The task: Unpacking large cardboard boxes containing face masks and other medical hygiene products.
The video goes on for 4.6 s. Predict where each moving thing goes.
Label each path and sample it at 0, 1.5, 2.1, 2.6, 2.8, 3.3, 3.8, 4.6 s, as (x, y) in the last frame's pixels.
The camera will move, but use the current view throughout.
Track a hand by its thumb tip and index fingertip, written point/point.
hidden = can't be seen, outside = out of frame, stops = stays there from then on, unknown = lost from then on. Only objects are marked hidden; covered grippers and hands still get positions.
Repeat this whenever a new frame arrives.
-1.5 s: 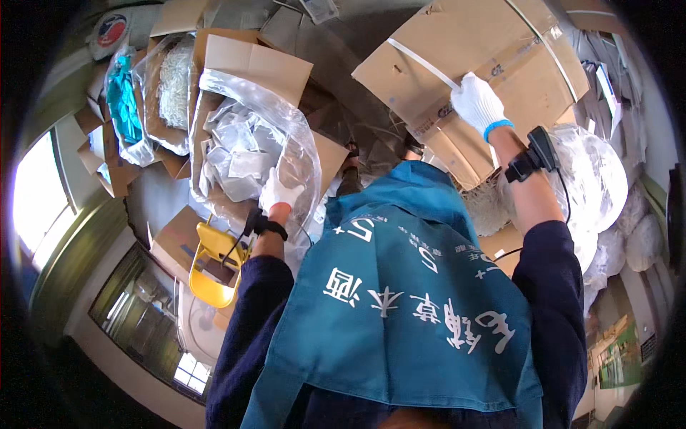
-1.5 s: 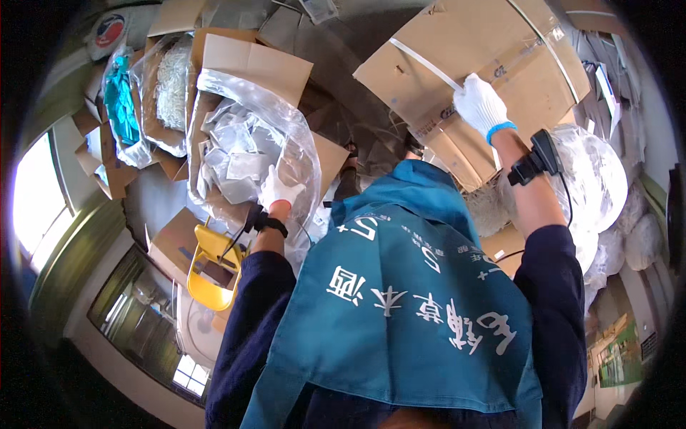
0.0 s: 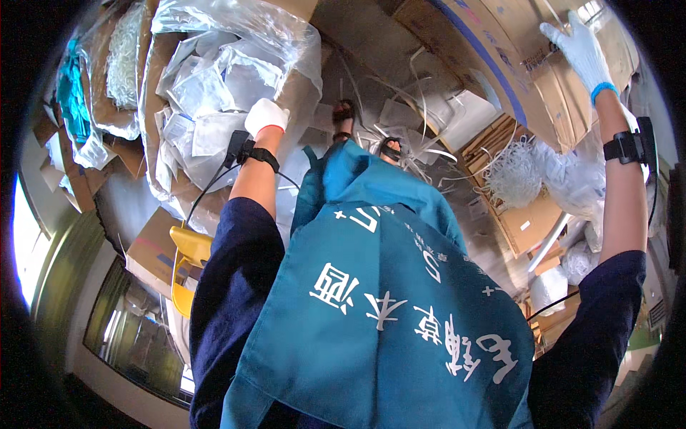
large sealed cardboard box: (525, 59) (445, 110) (434, 156) (417, 171) (392, 194) (351, 219) (358, 210) (342, 201)
open box of clear plastic wrappers: (225, 102) (219, 103) (218, 139) (212, 149) (211, 149) (215, 157) (212, 151) (215, 128)
white plastic packing strap: hidden (351, 165) (364, 220) (357, 216) (284, 263) (268, 277) (309, 315) (324, 304)
left hand: (282, 114)/(268, 117) (290, 109)/(286, 109) (264, 191)/(243, 177) (259, 182)/(256, 181) (265, 178)/(262, 176) (260, 194)/(251, 173) (251, 210)/(244, 197) (241, 200)/(245, 186)
right hand: (538, 22)/(560, 9) (440, 180)/(466, 155) (436, 155)/(465, 135) (432, 168)/(460, 147) (384, 207)/(395, 189) (316, 251)/(319, 248) (303, 249)/(306, 247) (302, 230)/(303, 228)

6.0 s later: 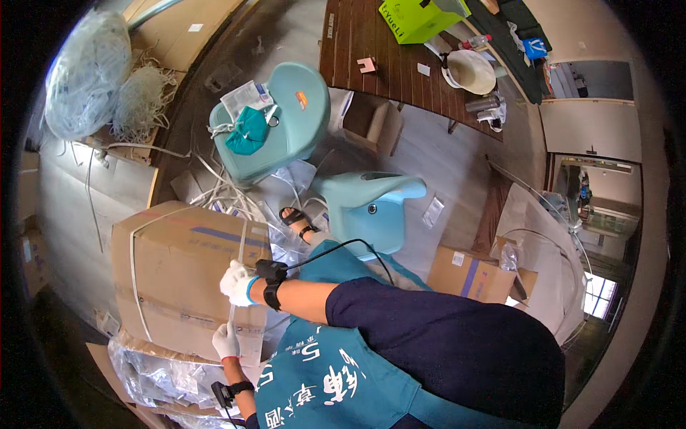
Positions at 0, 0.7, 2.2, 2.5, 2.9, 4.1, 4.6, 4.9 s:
large sealed cardboard box: (191, 279) (188, 270) (170, 338) stops
teal face mask: (248, 131) (248, 131) (209, 278) (179, 405) (220, 415) (251, 417) (223, 420) (238, 383)
white plastic packing strap: (236, 295) (238, 356) stops
left hand: (230, 320)/(233, 330) (209, 260)/(165, 268) (227, 336)/(216, 329) outside outside outside outside (234, 416)/(236, 404)
right hand: (239, 293)/(240, 291) (272, 181)/(278, 171) (239, 284)/(236, 283) (291, 349)/(292, 339) outside outside outside outside/(287, 426)

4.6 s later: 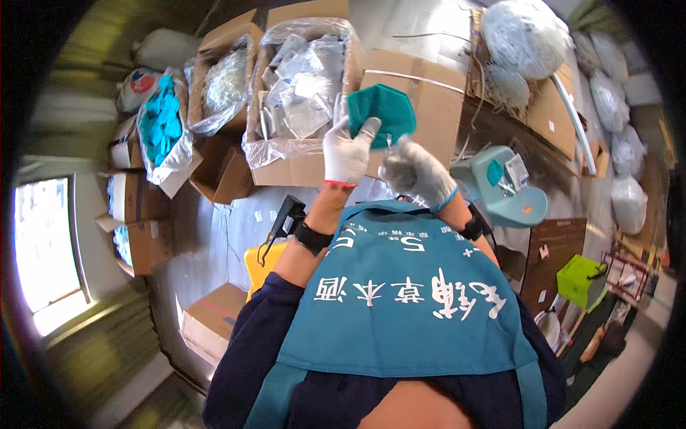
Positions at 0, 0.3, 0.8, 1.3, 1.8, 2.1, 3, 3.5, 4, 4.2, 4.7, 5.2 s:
teal face mask: (382, 113) (378, 141) (267, 253) (145, 165) hidden hidden hidden hidden hidden hidden hidden hidden
white elastic mask bands: hidden (388, 175) (390, 103) (362, 140) (212, 99) (230, 93) (221, 98) (246, 106) (254, 103) (235, 138) (178, 187) (201, 96)
left hand: (376, 120)/(378, 114) (357, 124)/(360, 131) (250, 248)/(255, 250) (159, 167)/(164, 170) (200, 89)/(237, 93) (217, 110)/(232, 117) (223, 104)/(235, 105) (246, 109)/(254, 116) (250, 116)/(253, 118) (249, 148)/(259, 139) (167, 195)/(168, 203) (182, 172)/(181, 175)
right hand: (406, 135)/(402, 157) (377, 152)/(383, 175) (417, 112)/(408, 121) (384, 128)/(376, 137) (218, 81)/(219, 89) (241, 72)/(240, 77) (218, 75)/(218, 83) (251, 71)/(245, 80) (261, 81)/(268, 74) (224, 130)/(231, 130) (179, 187)/(196, 185) (203, 87)/(204, 95)

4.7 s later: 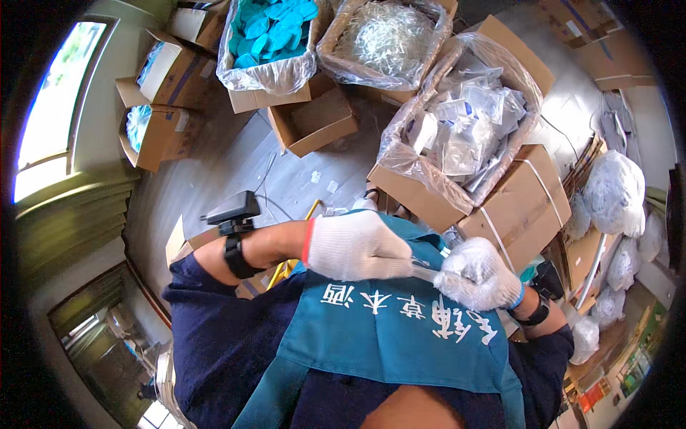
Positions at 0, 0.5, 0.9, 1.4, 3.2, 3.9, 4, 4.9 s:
large sealed cardboard box: (520, 209) (520, 209) (520, 209) (520, 209) (520, 209) (520, 209) (520, 209) (524, 224)
teal face mask: (529, 277) (529, 277) (529, 277) (529, 277) (544, 269) (366, 40) (375, 38) (373, 37)
white elastic mask bands: (426, 271) (422, 74) (426, 67) hidden hidden hidden hidden hidden
left hand: (401, 270)/(383, 269) (285, 106)/(278, 106) (355, 98)/(352, 93) (413, 122)/(414, 127) (500, 234)/(513, 208) (395, 78)/(392, 81) (405, 90)/(402, 90) (470, 228)/(474, 219)
right hand: (434, 280)/(452, 287) (436, 70)/(426, 77) (448, 56)/(436, 59) (416, 151)/(411, 154) (531, 269)/(531, 269) (453, 246)/(452, 244) (458, 250)/(458, 248) (488, 255)/(491, 258)

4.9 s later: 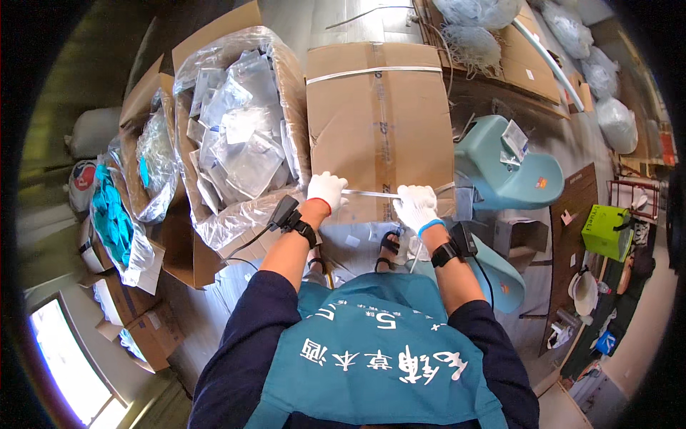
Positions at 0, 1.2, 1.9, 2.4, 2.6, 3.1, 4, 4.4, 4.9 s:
large sealed cardboard box: (381, 129) (406, 215) (407, 156) (402, 164) (405, 166) (400, 173) (400, 177) (401, 172) (401, 179)
white plastic packing strap: (373, 194) (421, 312) (414, 240) (410, 266) (424, 307) hidden hidden hidden hidden
strip of packing tape: hidden hidden (410, 216) (410, 216) (410, 216) (410, 216) (408, 215) (407, 215) (412, 241)
left hand: (347, 202)/(341, 189) (360, 170)/(354, 148) (357, 256)/(354, 230) (378, 235)/(378, 221) (383, 234)/(383, 221) (387, 234)/(384, 233) (392, 246)/(397, 234) (395, 241)/(398, 235) (394, 236)/(393, 233)
right hand: (397, 201)/(406, 198) (492, 209)/(503, 201) (440, 250)/(455, 248) (466, 246)/(468, 241) (469, 281)/(469, 273) (412, 238)/(413, 233) (407, 228)/(423, 220) (408, 227)/(413, 226) (424, 244)/(417, 246)

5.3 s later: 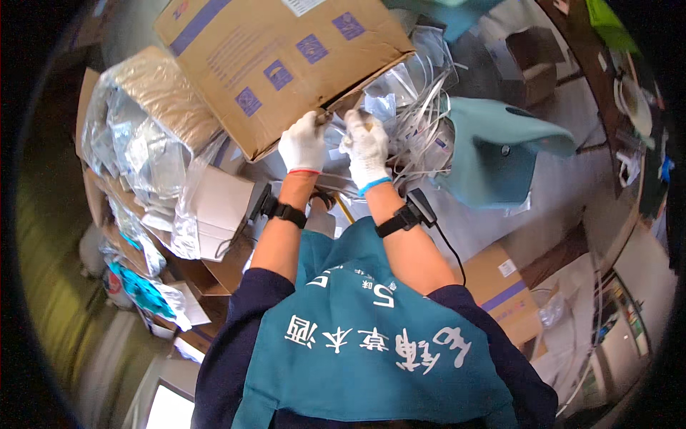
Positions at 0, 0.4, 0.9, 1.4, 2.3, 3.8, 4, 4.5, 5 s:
large sealed cardboard box: (281, 59) (287, 42) (305, 36) (289, 41) (296, 36) (283, 52) (298, 54) (288, 63) (289, 67)
strip of packing tape: (338, 120) (327, 116) (366, 89) (354, 97) (361, 94) (356, 100) (369, 95) hidden hidden
left hand: (326, 121)/(321, 115) (314, 107)/(311, 105) (340, 92)/(331, 55) (327, 98)/(319, 62) (329, 100)/(320, 63) (343, 104)/(337, 67) (389, 118)/(389, 103) (379, 79)/(381, 84) (381, 81)/(380, 82)
right hand: (355, 114)/(352, 116) (329, 141)/(328, 130) (400, 79)/(391, 78) (396, 65)/(381, 69) (393, 68)/(386, 69) (373, 88)/(367, 89) (384, 80)/(381, 80) (393, 73)/(389, 80) (391, 70)/(388, 75)

